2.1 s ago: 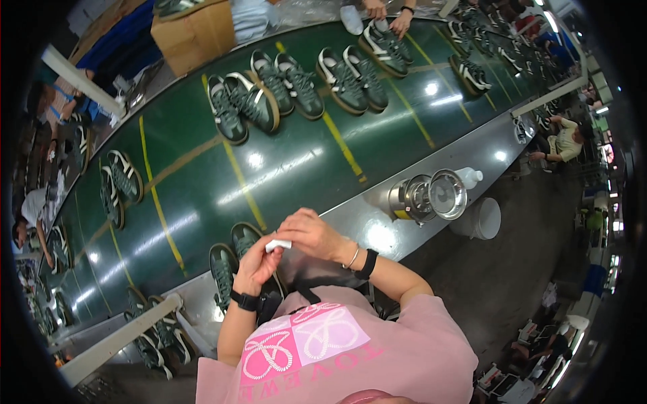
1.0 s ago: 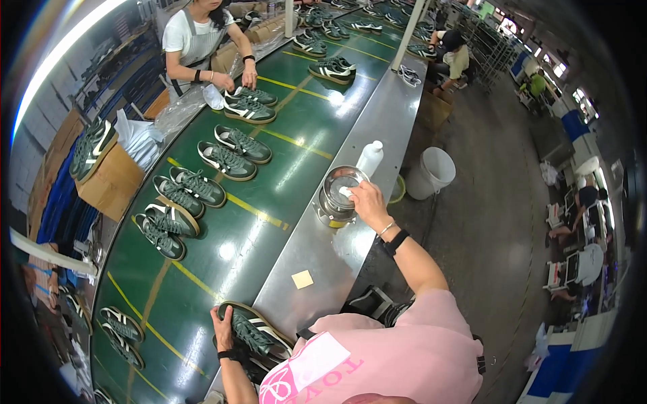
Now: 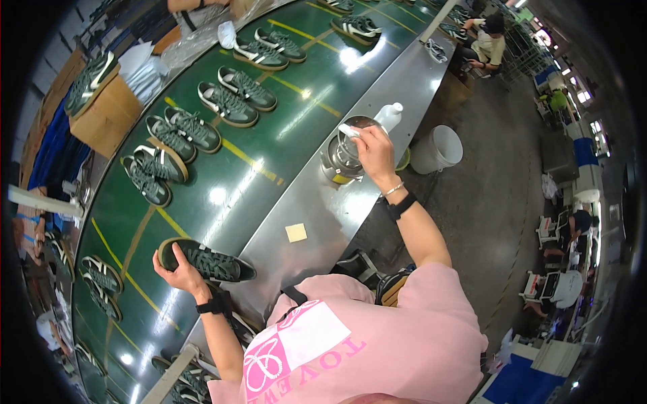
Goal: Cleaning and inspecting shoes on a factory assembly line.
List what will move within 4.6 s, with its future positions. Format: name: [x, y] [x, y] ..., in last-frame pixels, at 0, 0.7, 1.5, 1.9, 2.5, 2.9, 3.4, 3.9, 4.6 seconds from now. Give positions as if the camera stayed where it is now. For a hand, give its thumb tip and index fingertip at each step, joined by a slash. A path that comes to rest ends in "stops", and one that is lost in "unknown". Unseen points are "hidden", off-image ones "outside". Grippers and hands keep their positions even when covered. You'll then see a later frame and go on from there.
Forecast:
small white cloth: [348, 130] hidden hidden hidden hidden [338, 131] [373, 117] [373, 114] [312, 153]
green sneaker with white stripes: [208, 263] [201, 251] [227, 238] [231, 239] [230, 241] [257, 243] [290, 239] stops
green sneaker with white stripes: [237, 321] [237, 321] [237, 321] [237, 321] [237, 321] [237, 321] [241, 291] [243, 292] [212, 218]
left hand: [174, 245]/[158, 250] [181, 238]/[163, 247] [211, 231]/[187, 236] [226, 228]/[201, 232] [219, 226]/[195, 230] [221, 226]/[208, 225] [220, 256]/[209, 256] [219, 263]/[216, 265] [171, 196]/[165, 199]
right hand: [355, 140]/[353, 131] [260, 263]/[259, 261] [256, 266]/[249, 264] [270, 264]/[265, 264] [286, 255]/[275, 255] [349, 144]/[342, 132] [379, 125]/[376, 118] [379, 122]/[377, 116] [327, 155]/[318, 148]

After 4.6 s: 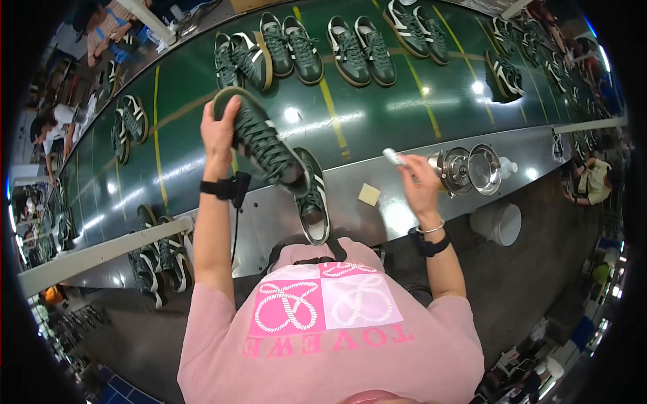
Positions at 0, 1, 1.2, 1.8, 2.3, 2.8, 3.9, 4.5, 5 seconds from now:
small white cloth: [392, 157] hidden hidden hidden hidden hidden [423, 150] [488, 157] [499, 155]
green sneaker with white stripes: [311, 198] [311, 198] [311, 198] [311, 198] [311, 198] [311, 198] [311, 198] [311, 198] [344, 181]
green sneaker with white stripes: [263, 141] [350, 140] [358, 142] [367, 142] [385, 137] [386, 127] [300, 141] [314, 191] [325, 191]
left hand: [237, 101]/[230, 98] [300, 106]/[277, 96] [306, 106]/[284, 94] [309, 104]/[284, 93] [320, 98]/[297, 87] [323, 91]/[298, 81] [242, 98]/[245, 100] [300, 189]/[296, 172] [288, 211]/[301, 192]
right hand: [402, 169]/[401, 156] [312, 196]/[314, 196] [312, 196]/[315, 195] [320, 191]/[317, 186] [320, 192]/[317, 187] [328, 180]/[325, 178] [446, 165]/[446, 155] [483, 161]/[484, 155] [344, 203]/[350, 172]

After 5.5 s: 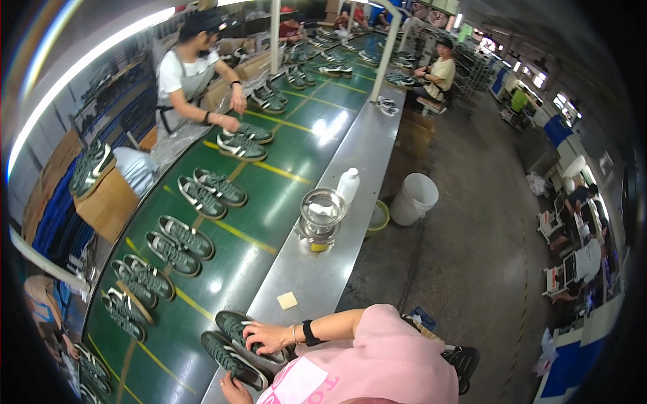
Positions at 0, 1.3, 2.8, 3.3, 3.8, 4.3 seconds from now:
green sneaker with white stripes: [249, 335] [250, 327] [254, 314] [255, 319] [255, 298] [251, 296]
green sneaker with white stripes: [233, 360] [232, 353] [241, 348] [245, 348] [242, 327] [242, 328]
left hand: [238, 380]/[232, 373] [266, 371]/[247, 367] [253, 364]/[253, 372] [260, 365]/[236, 352] [259, 340]/[256, 331] [261, 341]/[257, 332]
right hand: [260, 353]/[250, 348] [270, 354]/[262, 344] [271, 337]/[274, 327] [278, 330]/[261, 312] [277, 304]/[269, 302] [279, 303]/[269, 302]

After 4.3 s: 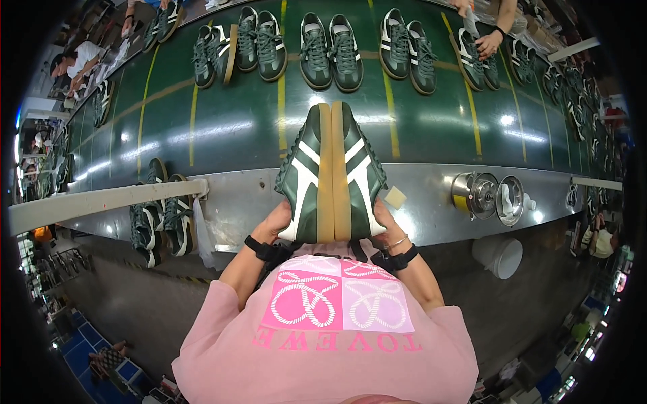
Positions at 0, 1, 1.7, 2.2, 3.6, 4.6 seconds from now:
green sneaker with white stripes: [356, 172] [320, 171] [318, 172] [319, 177] [171, 64] [171, 64]
green sneaker with white stripes: [307, 174] [283, 169] [288, 153] [289, 159] [150, 75] [150, 75]
green sneaker with white stripes: [203, 58] [203, 58] [203, 58] [203, 58] [195, 54] [215, 39]
green sneaker with white stripes: [223, 53] [223, 53] [223, 53] [223, 53] [218, 56] [250, 46]
left hand: [307, 205]/[314, 193] [277, 193]/[276, 164] [302, 195]/[307, 164] [302, 195]/[309, 168] [216, 59]/[202, 45] [241, 73]/[236, 62]
right hand: [361, 200]/[355, 184] [338, 205]/[339, 179] [339, 200]/[336, 187] [346, 182]/[342, 188] [382, 185]/[378, 201] [387, 179]/[384, 195]

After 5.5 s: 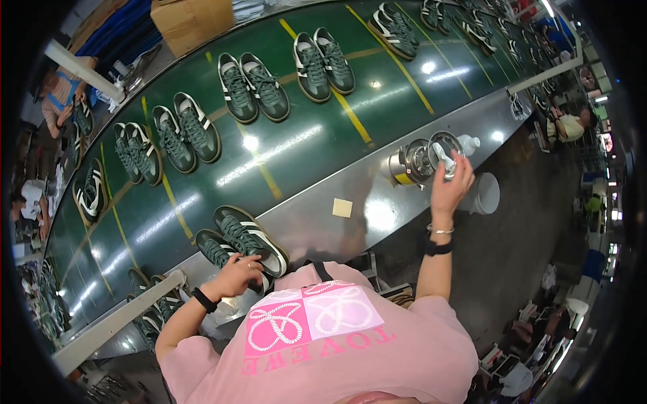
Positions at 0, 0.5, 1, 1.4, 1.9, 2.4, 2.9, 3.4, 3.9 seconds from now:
small white cloth: [443, 156] [446, 151] [444, 144] [316, 198] hidden hidden hidden [302, 211] [308, 207]
green sneaker with white stripes: [252, 239] [255, 237] [255, 240] [231, 230] [248, 242] [247, 240] [249, 242] [247, 234] [288, 252]
green sneaker with white stripes: [224, 257] [236, 263] [236, 263] [236, 263] [236, 263] [236, 263] [236, 263] [236, 263] [235, 249]
left hand: [245, 280]/[257, 279] [220, 207]/[213, 211] [236, 206]/[228, 201] [221, 201]/[195, 199] [251, 208]/[224, 212] [249, 204]/[222, 208] [246, 206]/[220, 208] [215, 200]/[201, 194] [214, 220]/[203, 216]
right hand: [442, 165]/[455, 152] [442, 154]/[444, 147] [444, 150]/[446, 143] [321, 208]/[317, 199] [297, 235]/[291, 234] [297, 229]/[289, 226] [293, 232]/[284, 230] [314, 220]/[307, 213] [324, 214]/[318, 207]

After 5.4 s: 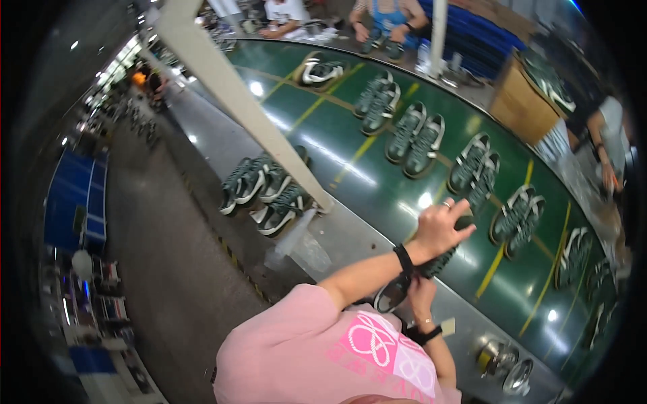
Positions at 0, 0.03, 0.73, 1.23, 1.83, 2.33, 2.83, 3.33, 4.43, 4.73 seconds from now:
green sneaker with white stripes: [392, 293] [392, 293] [392, 293] [392, 293] [392, 293] [392, 293] [392, 293] [423, 309] [436, 307] [439, 308]
green sneaker with white stripes: [445, 245] [446, 245] [448, 252] [450, 256] [412, 232] [386, 259] [388, 261] [395, 272] [396, 264] [397, 265]
left hand: [471, 226]/[466, 204] [471, 226]/[466, 203] [478, 229]/[476, 204] [481, 231]/[477, 206] [426, 187]/[416, 176] [402, 254]/[404, 238] [388, 275]/[400, 272] [401, 283]/[402, 273] [390, 309]/[395, 289] [389, 309]/[394, 292]
right hand: [414, 276]/[412, 270] [415, 275]/[413, 271] [420, 285]/[417, 281] [424, 286]/[420, 277] [480, 323]/[484, 314] [529, 369]/[532, 366] [480, 318]/[484, 305] [435, 305]/[439, 289] [422, 322]/[428, 313] [418, 327]/[418, 316]

